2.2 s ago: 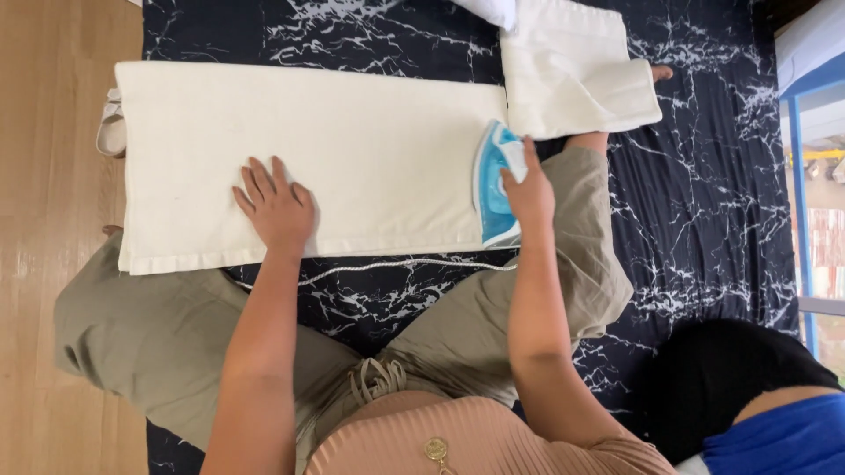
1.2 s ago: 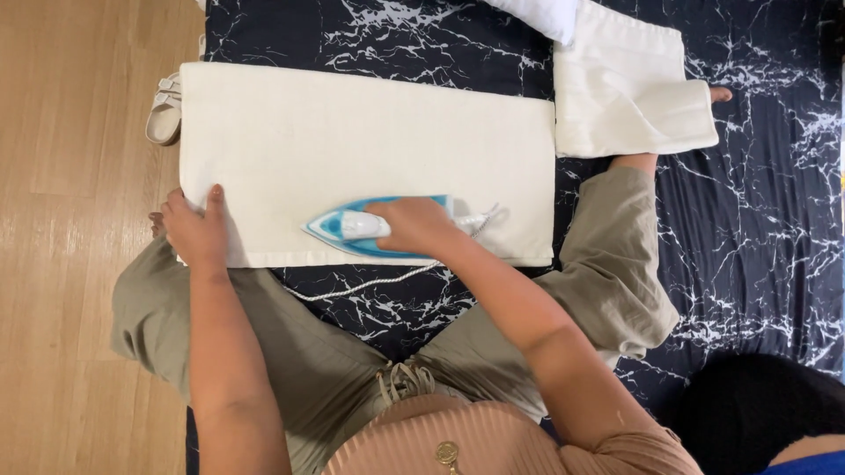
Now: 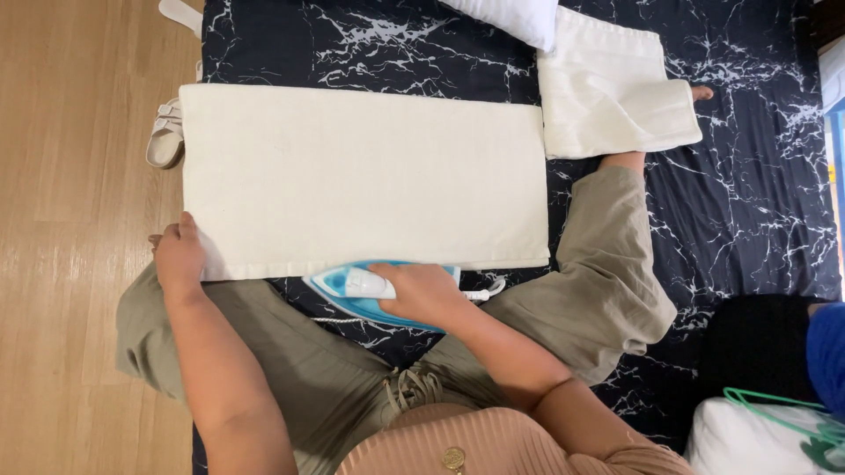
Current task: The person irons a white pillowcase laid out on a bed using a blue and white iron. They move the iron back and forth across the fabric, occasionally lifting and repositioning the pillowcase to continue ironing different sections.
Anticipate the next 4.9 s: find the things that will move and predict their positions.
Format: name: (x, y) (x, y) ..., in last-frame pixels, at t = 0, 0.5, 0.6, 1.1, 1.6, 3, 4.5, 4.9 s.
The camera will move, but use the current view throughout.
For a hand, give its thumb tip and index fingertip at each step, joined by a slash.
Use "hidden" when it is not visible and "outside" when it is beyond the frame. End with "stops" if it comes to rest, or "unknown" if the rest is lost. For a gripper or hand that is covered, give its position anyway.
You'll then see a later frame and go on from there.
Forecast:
blue and white iron: (383, 292) (292, 231) (275, 218) (300, 226) (270, 206) (254, 152) (300, 153) (364, 235)
left hand: (184, 213)/(185, 230) (174, 212)/(177, 223) (177, 215)/(181, 227) (180, 218)/(185, 231) (191, 215)/(177, 229) (251, 214)/(224, 193) (245, 208)/(218, 186) (250, 210)/(218, 187)
right hand: (384, 299)/(371, 270) (268, 240)/(244, 213) (245, 223)/(222, 194) (283, 223)/(256, 189) (236, 197)/(215, 161) (225, 125)/(207, 89) (281, 122)/(275, 86) (357, 225)/(356, 187)

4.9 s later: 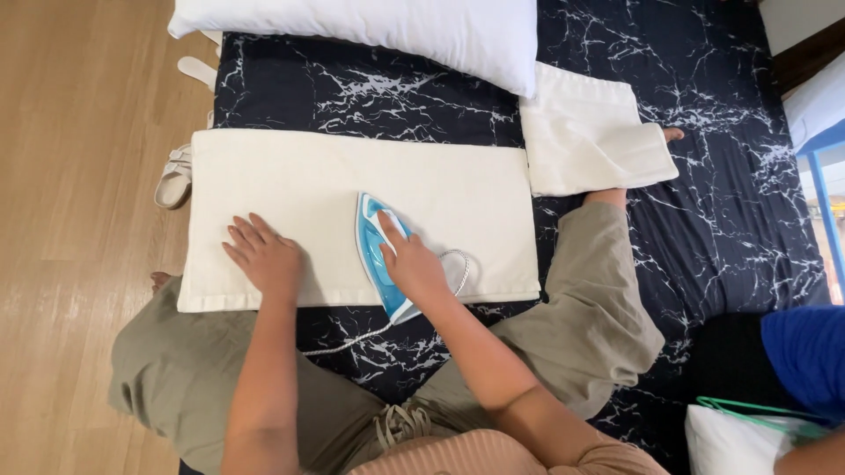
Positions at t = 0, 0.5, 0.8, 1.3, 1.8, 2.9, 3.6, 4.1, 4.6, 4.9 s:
blue and white iron: (388, 256) (361, 177) (369, 182) (456, 272) (467, 235) (480, 235) (485, 240) (480, 242) (496, 225) (483, 275)
left hand: (280, 237)/(252, 216) (307, 233)/(286, 208) (305, 231)/(284, 207) (303, 234)/(282, 209) (361, 250)/(341, 224) (359, 254)/(339, 228) (354, 256)/(334, 228) (389, 268)/(375, 241) stops
right hand: (383, 246)/(382, 213) (349, 149)/(351, 120) (358, 153)/(354, 126) (454, 255)/(450, 224) (467, 226)/(471, 192) (482, 216)/(505, 188) (480, 218)/(495, 186) (499, 215)/(519, 196) (515, 194)/(535, 174) (491, 263)/(525, 240)

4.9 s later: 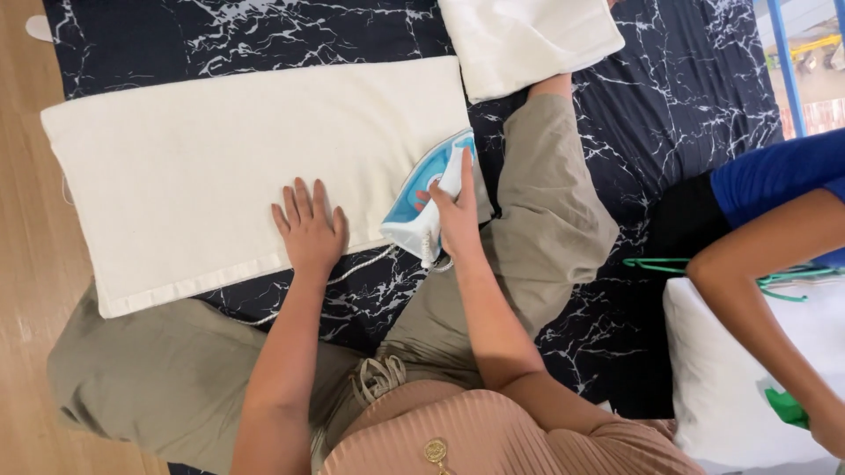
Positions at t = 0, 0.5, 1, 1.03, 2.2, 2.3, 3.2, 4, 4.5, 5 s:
blue and white iron: (430, 195) (457, 146) (477, 188) (478, 185) (342, 191) (368, 217) (397, 181) (417, 154) (422, 131) (432, 166)
left hand: (339, 210)/(318, 183) (342, 207)/(320, 180) (342, 206)/(322, 180) (335, 206)/(315, 179) (97, 263)/(111, 283) (101, 266)/(115, 287) (191, 235)/(149, 223) (195, 232)/(149, 221) (196, 237)/(149, 226) (188, 234)/(142, 223)
right hand: (434, 181)/(466, 148) (477, 112)/(494, 88) (491, 161)/(511, 133) (494, 156)/(512, 128) (336, 187)/(323, 134) (365, 212)/(356, 165) (397, 172)/(400, 126) (424, 140)/(428, 100) (425, 105)/(437, 67) (429, 153)/(441, 107)

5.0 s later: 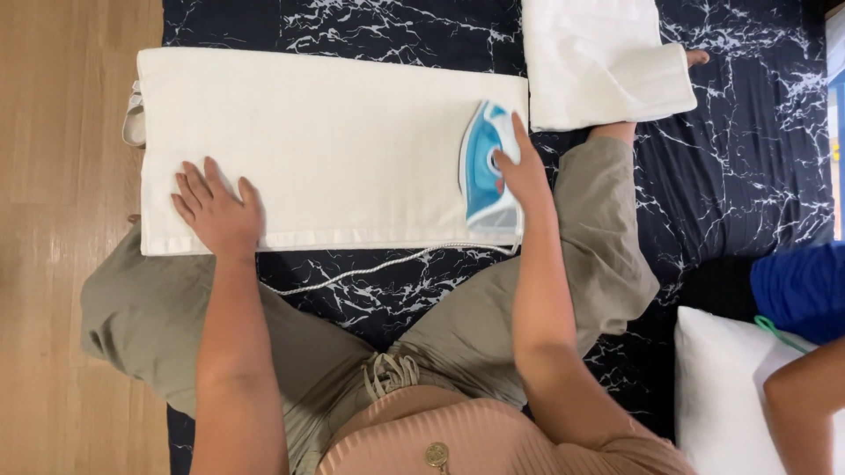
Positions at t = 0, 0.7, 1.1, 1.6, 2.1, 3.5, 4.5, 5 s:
blue and white iron: (490, 165) (505, 123) (513, 178) (434, 174) (380, 145) (357, 206) (378, 256) (581, 107)
left hand: (243, 180)/(205, 160) (240, 175)/(205, 154) (243, 174)/(205, 154) (244, 176)/(206, 155) (248, 179)/(210, 159) (252, 177)/(215, 157) (177, 194)/(169, 202) (207, 201)/(144, 180)
right hand: (492, 152)/(512, 112) (517, 97)/(539, 61) (516, 158)/(542, 125) (432, 184)/(440, 125) (368, 129)/(374, 102) (344, 211)/(344, 183) (358, 276)/(358, 241) (592, 82)/(584, 88)

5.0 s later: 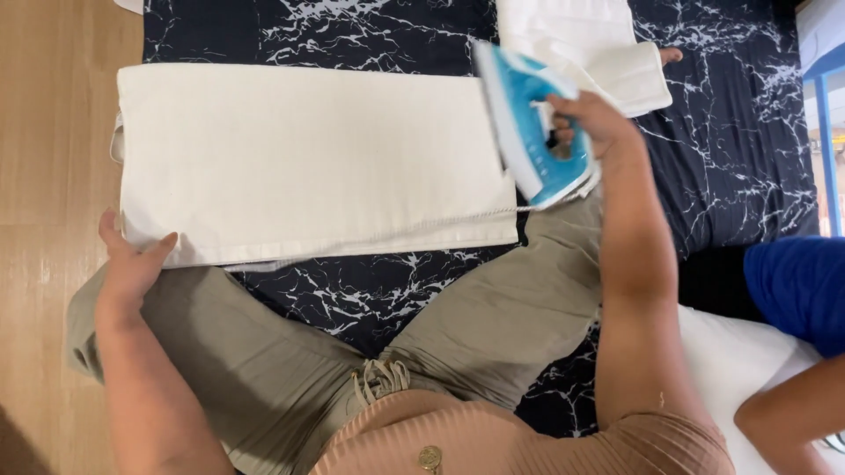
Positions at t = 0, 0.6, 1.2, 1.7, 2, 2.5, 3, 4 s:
blue and white iron: (535, 125) (553, 53) (537, 12) (520, 65) (519, 60) (538, 73) stops
left hand: (170, 233)/(106, 214) (227, 225)/(192, 184) (292, 277)/(286, 288) (360, 267)/(355, 272) (239, 271)/(225, 260) (266, 254)/(259, 214) (249, 226)/(250, 228) (231, 208)/(243, 195)
right hand: (546, 100)/(540, 105) (602, 56)/(589, 81) (597, 22)/(567, 49) (563, 63)/(568, 96) (552, 62)/(577, 85) (458, 183)/(466, 193) (453, 222)/(461, 214) (455, 170)/(454, 177)

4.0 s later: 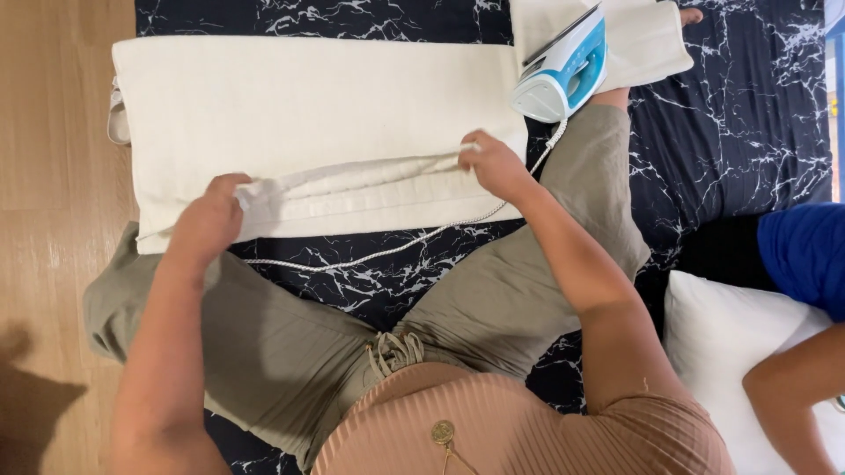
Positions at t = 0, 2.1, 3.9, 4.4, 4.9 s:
white pillowcase: (327, 139) (329, 94) (339, 45) (393, 273) (328, 139)
left hand: (239, 207)/(250, 192) outside unknown

